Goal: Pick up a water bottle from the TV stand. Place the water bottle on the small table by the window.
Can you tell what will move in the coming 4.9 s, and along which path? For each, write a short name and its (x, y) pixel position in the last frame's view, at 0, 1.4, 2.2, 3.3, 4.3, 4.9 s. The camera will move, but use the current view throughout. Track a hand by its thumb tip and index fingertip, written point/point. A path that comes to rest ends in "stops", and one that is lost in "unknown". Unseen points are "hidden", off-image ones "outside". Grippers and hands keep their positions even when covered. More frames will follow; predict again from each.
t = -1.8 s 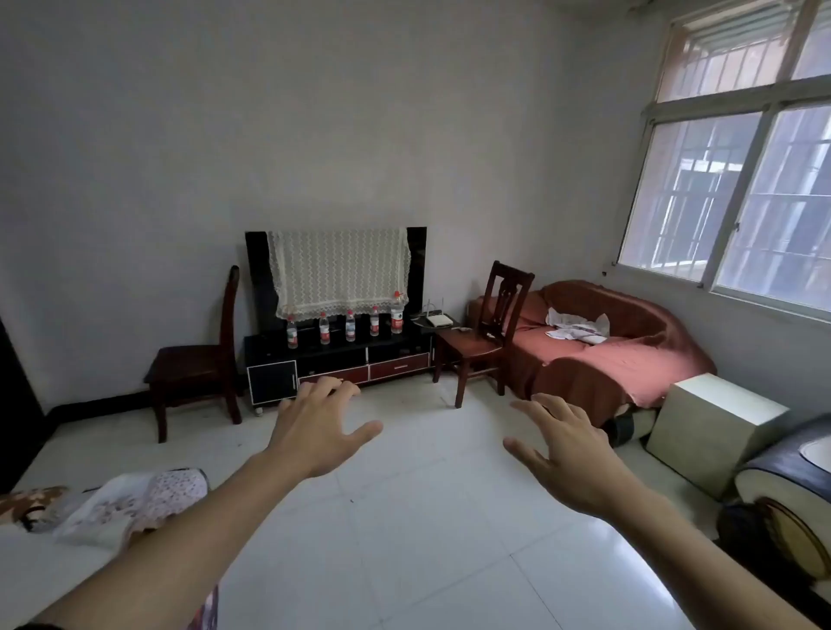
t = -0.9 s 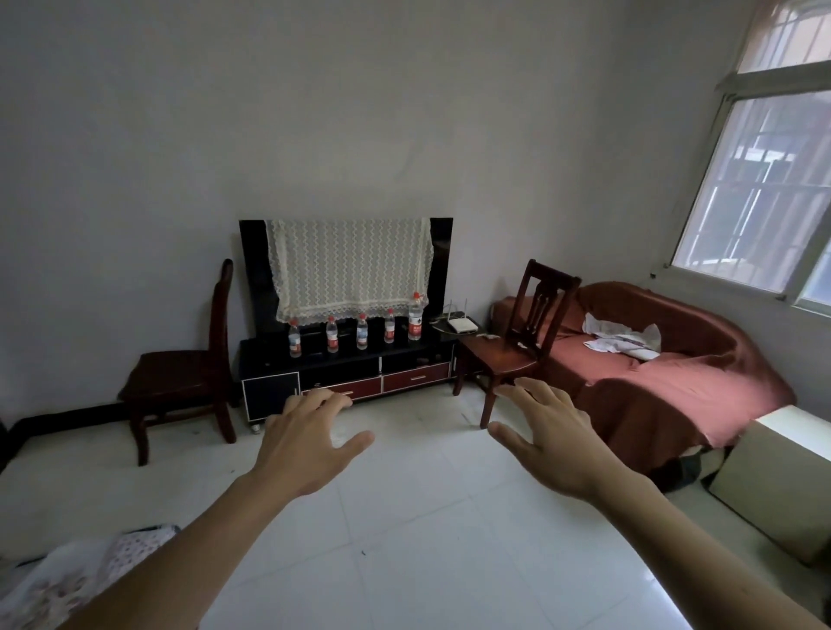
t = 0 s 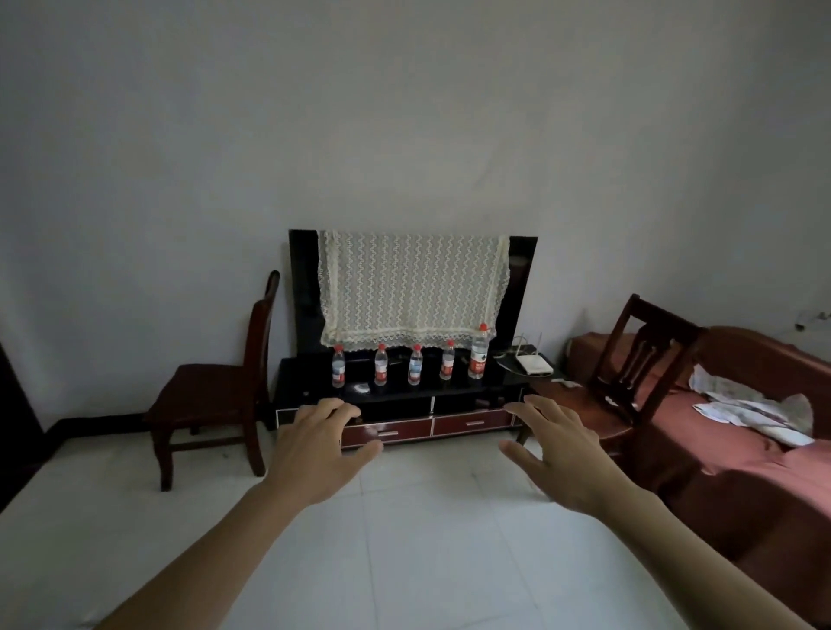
small clear water bottle with red cap: (338, 368) (338, 368) (338, 368) (339, 368) (351, 356) (383, 308)
left hand: (382, 442)/(360, 411) (377, 309)/(368, 305) (350, 303)/(342, 299) (342, 353)/(336, 348) (351, 341)/(350, 331) (387, 287)/(383, 284)
right hand: (501, 439)/(507, 400) (423, 300)/(428, 291) (384, 297)/(388, 294) (360, 344)/(367, 341) (370, 337)/(376, 337) (401, 304)/(397, 309)

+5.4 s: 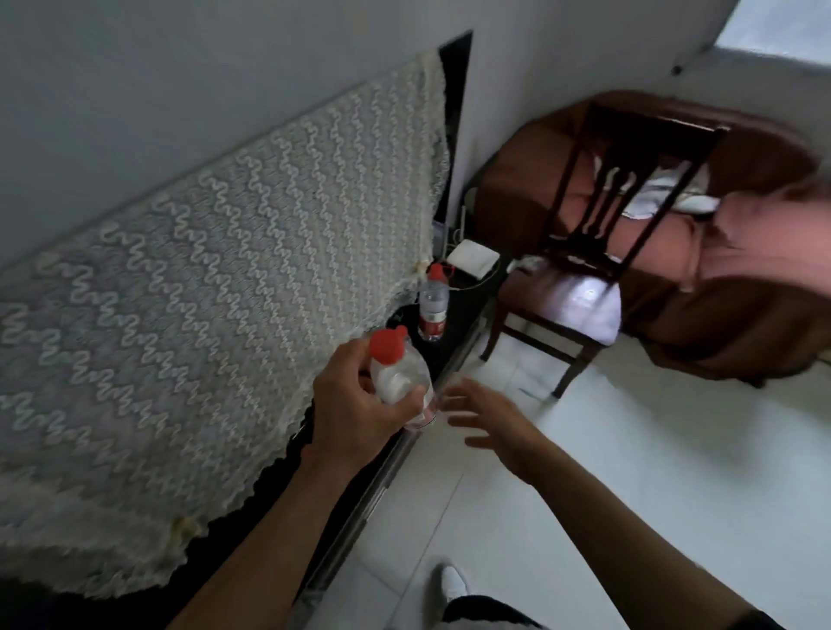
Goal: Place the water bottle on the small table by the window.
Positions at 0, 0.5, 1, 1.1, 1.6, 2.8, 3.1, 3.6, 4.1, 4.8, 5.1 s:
small clear water bottle with red cap: (403, 379) (634, 494) outside outside outside outside outside outside outside outside outside
left hand: (423, 390)/(393, 351) (675, 531)/(644, 439) outside outside outside outside outside outside outside outside outside
right hand: (465, 377)/(444, 394) (702, 524)/(645, 519) outside outside outside outside outside outside outside outside outside

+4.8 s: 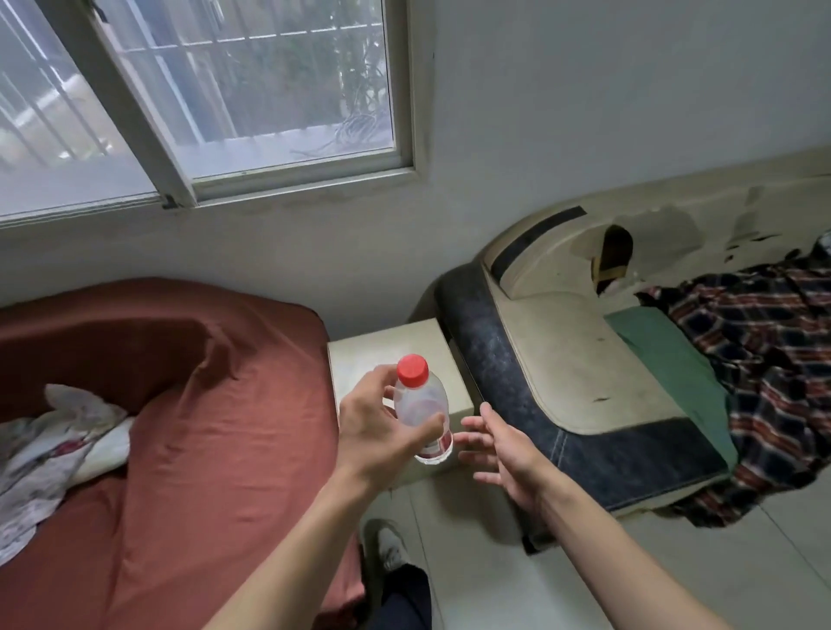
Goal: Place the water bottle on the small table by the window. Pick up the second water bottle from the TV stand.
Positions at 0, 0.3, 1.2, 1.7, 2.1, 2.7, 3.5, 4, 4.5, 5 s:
small clear water bottle with red cap: (422, 409) (380, 299) (362, 240) (335, 267) (331, 298) (344, 327) stops
left hand: (440, 415)/(418, 377) (395, 310)/(381, 282) (373, 247)/(357, 231) (348, 275)/(333, 264) (342, 305)/(330, 292) (356, 333)/(342, 323) (339, 269)/(322, 268) (333, 218)/(314, 211) (328, 227)/(309, 223) (310, 240)/(281, 235)
right hand: (480, 404)/(456, 424) (434, 314)/(423, 330) (395, 256)/(388, 275) (376, 257)/(375, 268) (369, 289)/(374, 290) (378, 316)/(384, 316) (375, 251)/(379, 252) (382, 199)/(387, 197) (371, 197)/(378, 193) (348, 210)/(344, 207)

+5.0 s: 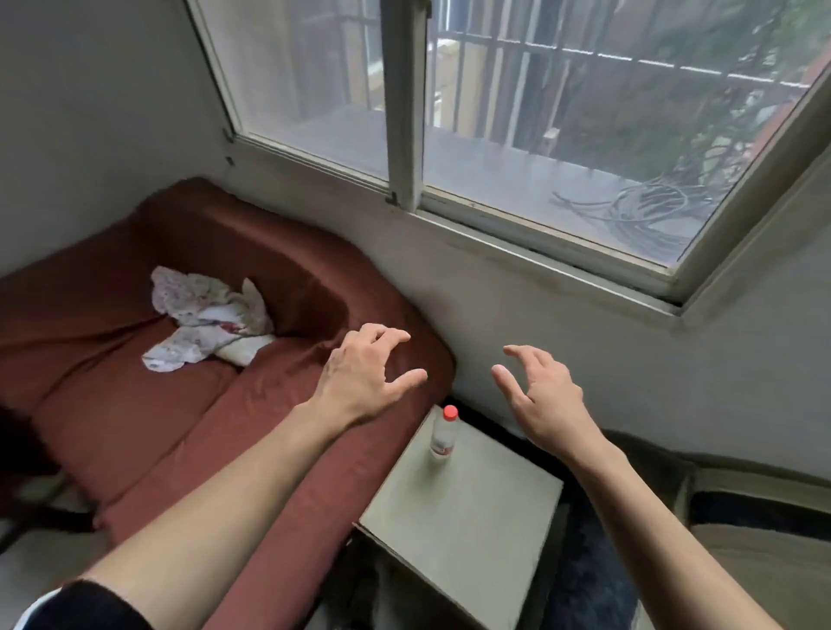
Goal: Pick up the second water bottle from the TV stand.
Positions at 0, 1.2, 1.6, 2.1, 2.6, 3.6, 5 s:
right hand: (498, 365)/(505, 347) outside unknown

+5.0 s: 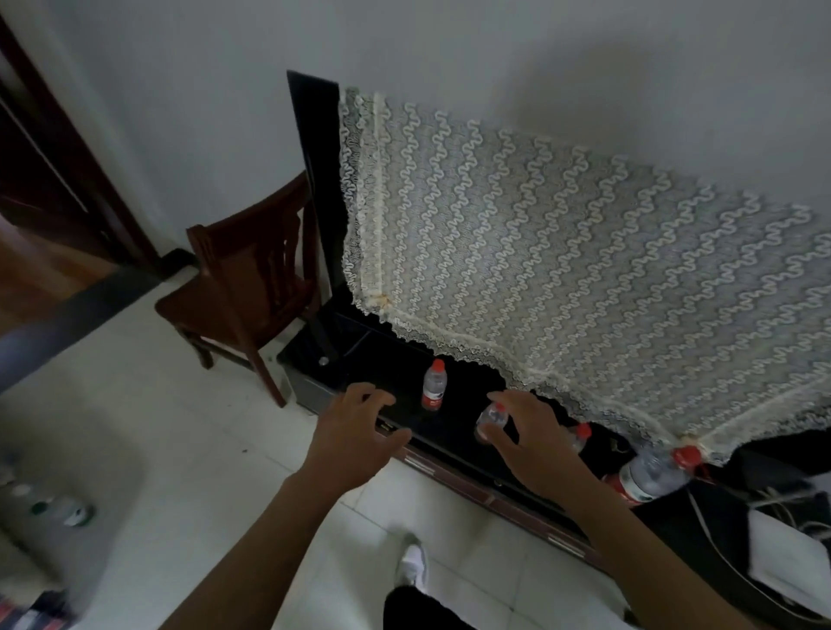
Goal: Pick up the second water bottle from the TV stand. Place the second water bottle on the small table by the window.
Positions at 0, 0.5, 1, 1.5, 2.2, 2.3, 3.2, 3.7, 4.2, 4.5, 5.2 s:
small clear water bottle with red cap: (434, 386) (434, 386) (434, 386) (434, 386) (436, 386) (436, 386) (459, 324) (461, 275) (483, 293) (529, 364) outside
left hand: (413, 429)/(391, 402) (438, 332)/(424, 323) (425, 344)/(426, 333) (423, 356)/(426, 345) (433, 389)/(438, 373) (432, 391)/(436, 374) (458, 320)/(461, 302) (456, 267)/(460, 244) (473, 292)/(490, 257) (511, 375)/(547, 327) unknown
right hand: (482, 420)/(491, 397) (498, 334)/(508, 334) (466, 351)/(488, 352) (448, 363)/(468, 365) (443, 394)/(459, 397) (443, 394)/(459, 399) (505, 350)/(490, 359) (517, 317)/(493, 328) (537, 354)/(511, 363) (583, 467)/(541, 443) outside

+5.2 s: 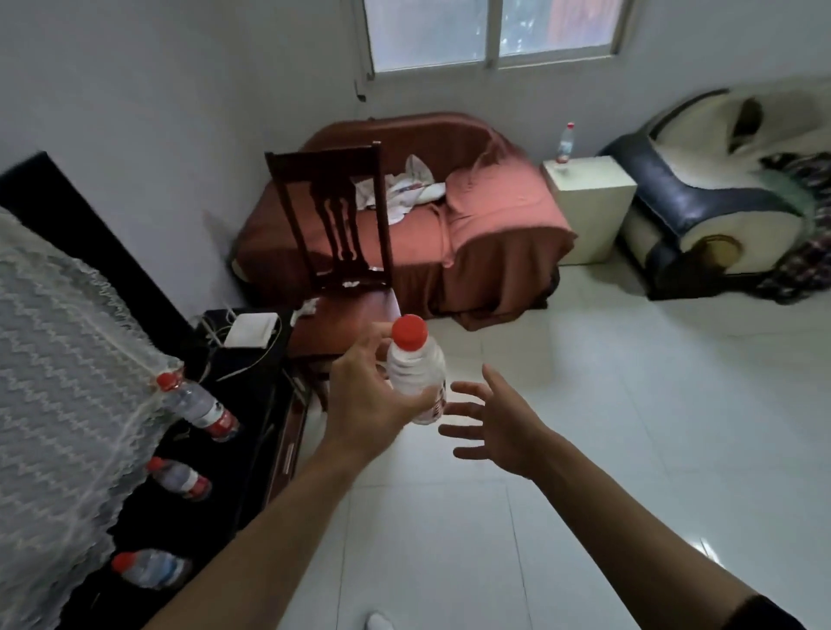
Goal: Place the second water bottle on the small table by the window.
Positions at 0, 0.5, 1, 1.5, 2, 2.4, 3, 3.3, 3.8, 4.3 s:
small clear water bottle with red cap: (417, 370) (559, 263) (629, 195) (701, 151) (691, 123) (683, 96) (715, 74) (713, 68) (682, 56) (663, 62)
left hand: (443, 388)/(411, 337) (577, 279)/(556, 240) (641, 208)/(625, 175) (711, 162)/(702, 132) (701, 131)/(691, 108) (692, 102)/(683, 84) (721, 82)/(716, 60) (718, 74)/(712, 55) (689, 58)/(678, 49) (672, 59)/(656, 58)
right hand: (483, 365)/(450, 388) (634, 293)/(591, 312) (697, 244)/(654, 254) (746, 188)/(705, 205) (727, 156)/(694, 176) (714, 127)/(685, 144) (729, 108)/(705, 121) (727, 100)/(704, 114) (697, 84)/(678, 100) (672, 85)/(658, 100)

